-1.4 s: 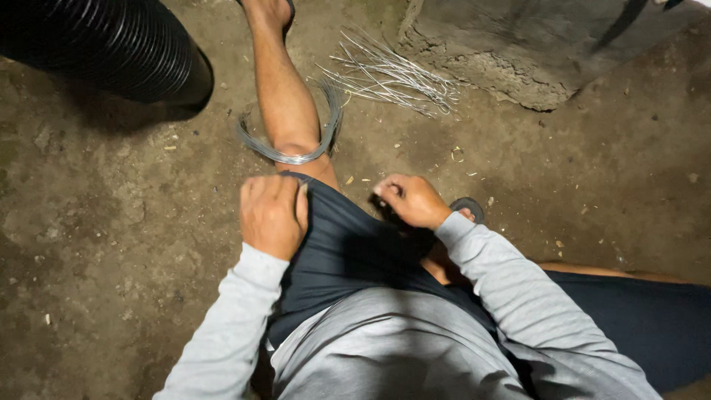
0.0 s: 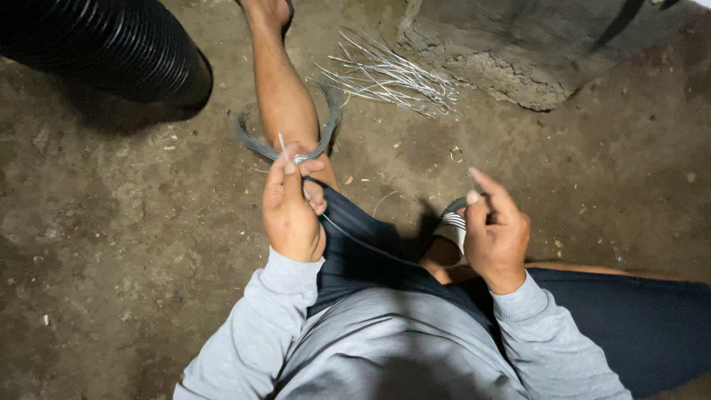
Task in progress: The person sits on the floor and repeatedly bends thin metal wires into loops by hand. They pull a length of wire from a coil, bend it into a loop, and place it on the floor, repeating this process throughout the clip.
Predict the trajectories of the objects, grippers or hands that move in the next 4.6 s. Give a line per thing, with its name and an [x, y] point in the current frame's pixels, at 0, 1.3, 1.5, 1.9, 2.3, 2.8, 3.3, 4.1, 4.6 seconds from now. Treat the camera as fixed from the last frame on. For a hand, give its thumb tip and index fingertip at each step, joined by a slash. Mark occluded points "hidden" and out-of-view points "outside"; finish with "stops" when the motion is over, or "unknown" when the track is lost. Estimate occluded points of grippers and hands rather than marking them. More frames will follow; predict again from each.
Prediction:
thin metal wire: [389, 254] [400, 291] [404, 278] [425, 164] [435, 179] [375, 191] [378, 196] [379, 201] [376, 193]
left hand: [289, 163]/[298, 145] [334, 139]/[345, 132] [353, 143]/[364, 135] [417, 179]/[424, 168] [427, 190]/[431, 174] [334, 131]/[349, 123] [294, 125]/[307, 119] [220, 145]/[242, 152] [224, 136]/[247, 140]
right hand: [473, 196]/[473, 172] [396, 254]/[382, 247] [394, 239]/[388, 225] [422, 166]/[445, 143] [440, 175]/[452, 164] [377, 211]/[385, 185] [404, 211]/[407, 210] [483, 224]/[494, 218] [489, 216]/[488, 220]

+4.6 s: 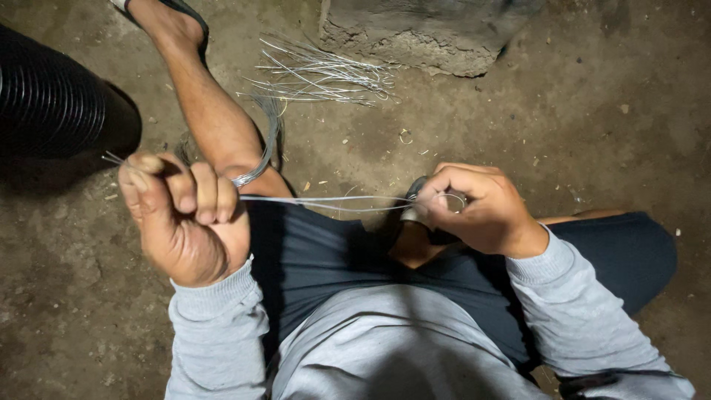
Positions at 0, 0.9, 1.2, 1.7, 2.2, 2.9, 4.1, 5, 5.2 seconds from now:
thin metal wire: [311, 201] [361, 194] [366, 195] [369, 205] [389, 210] [384, 224] [323, 165] [380, 238] [387, 247]
left hand: [136, 178]/[161, 177] [394, 194]/[391, 190] [384, 190]/[386, 187] [386, 199]/[389, 197] [387, 206]/[387, 219] [372, 235]/[369, 236] [364, 250]/[360, 255] [365, 252]/[364, 230] [366, 262]/[365, 250]
right hand: [430, 199]/[429, 203] [405, 195]/[402, 198] [409, 195]/[398, 200] [405, 200]/[399, 205] [403, 229]/[396, 211] [396, 232]/[394, 235] [386, 251]/[380, 245] [409, 257]/[414, 251] [428, 262]/[433, 255]

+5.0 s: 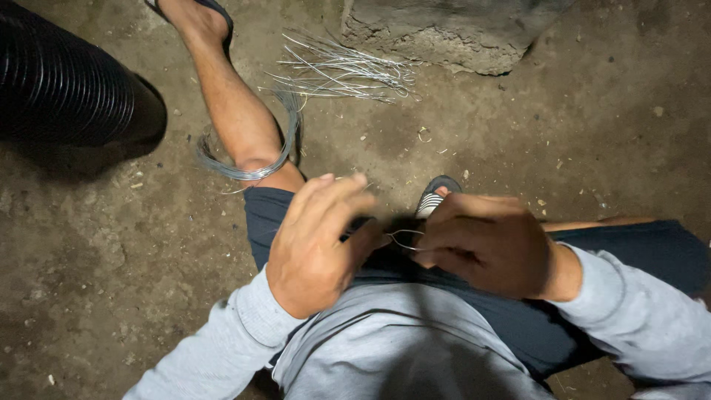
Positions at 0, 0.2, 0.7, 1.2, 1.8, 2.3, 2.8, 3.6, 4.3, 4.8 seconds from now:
thin metal wire: [393, 234] [400, 244] [465, 166] [393, 56] hidden hidden hidden hidden hidden hidden
thin metal wire: hidden hidden hidden hidden hidden [309, 180] [396, 234] [377, 257] [382, 280] [371, 152]
left hand: [378, 248]/[378, 225] [378, 258]/[378, 246] [280, 225]/[271, 232] [276, 189]/[260, 168] [263, 179]/[259, 172] [284, 192]/[279, 184] [325, 248]/[322, 240] [245, 174]/[257, 156] [296, 142]/[310, 133] [359, 173]/[363, 162]
right hand: [422, 254]/[427, 249] [442, 261]/[447, 254] [593, 119]/[591, 139] [484, 68]/[482, 74] [413, 144]/[413, 140] [350, 165]/[347, 174] [408, 155]/[403, 127] [411, 185]/[402, 157] [364, 241]/[346, 234] [374, 156]/[387, 124]

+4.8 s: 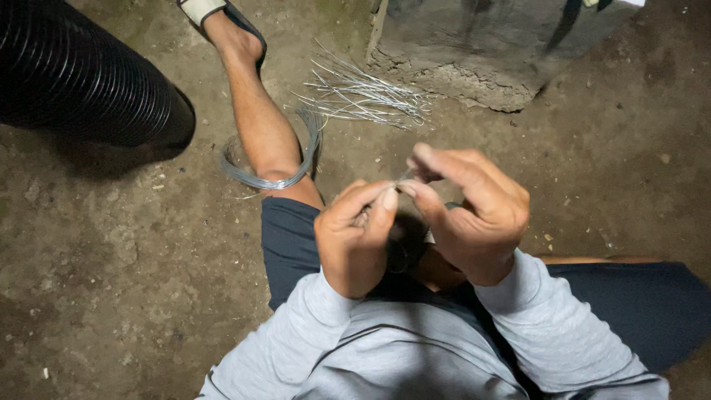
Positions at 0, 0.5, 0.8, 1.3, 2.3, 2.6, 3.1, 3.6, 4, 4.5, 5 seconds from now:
thin metal wire: [404, 178] [399, 192] [381, 248] [353, 211] [346, 228] [342, 227] [395, 197] [384, 215] [387, 198] [391, 199] [412, 229]
left hand: [390, 196]/[393, 185] [393, 203]/[395, 190] [343, 174]/[354, 172] [295, 155]/[313, 151] [176, 207]/[208, 208] [177, 207]/[206, 210] [304, 191]/[286, 179] [410, 218]/[407, 209] [409, 215]/[407, 215] [407, 219]/[408, 214] [408, 233]/[410, 241]
right hand: [409, 183]/[425, 153] [410, 187]/[411, 178] [390, 196]/[402, 150] [363, 220]/[364, 213] [453, 238]/[462, 227] [456, 234]/[466, 228] [440, 210]/[439, 212] [425, 220]/[425, 222] [429, 221]/[419, 225] [424, 222]/[421, 228] [428, 255]/[422, 234]

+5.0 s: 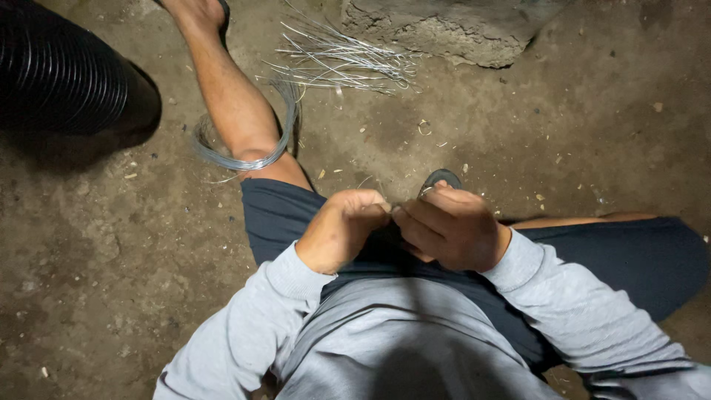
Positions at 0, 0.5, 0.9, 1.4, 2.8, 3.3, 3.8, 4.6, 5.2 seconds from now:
thin metal wire: [392, 210] [390, 219] [384, 216] [371, 162] [401, 241] [438, 204] [372, 129] hidden hidden
left hand: [389, 214]/[392, 222] [382, 226]/[378, 223] [387, 231]/[389, 240] [389, 236]/[382, 231] [387, 256]/[394, 236] [330, 248]/[311, 248] [271, 184]/[256, 158] [264, 176]/[258, 170] [275, 191]/[263, 197]
right hand: [411, 236]/[403, 215] [408, 216]/[402, 228] [406, 244]/[405, 229] [417, 240]/[411, 226] [442, 260]/[441, 251] [556, 176]/[553, 185] [480, 111]/[474, 112] [408, 138]/[410, 128] [359, 182]/[361, 185]

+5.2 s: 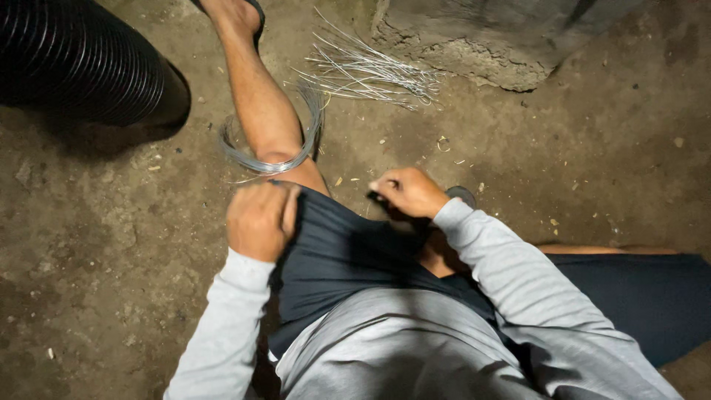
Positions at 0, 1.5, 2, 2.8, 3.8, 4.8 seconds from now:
thin metal wire: [333, 191] [425, 283] [403, 293] [425, 173] [357, 202] [354, 210]
left hand: [298, 191]/[285, 196] [292, 170]/[307, 156] [337, 153]/[346, 144] [412, 187]/[412, 176] [312, 143]/[329, 138] [198, 165]/[222, 171]
right hand: [376, 187]/[378, 191] [420, 218]/[414, 203] [396, 245]/[382, 241] [437, 167]/[450, 150] [363, 211]/[367, 203] [458, 217]/[463, 217]

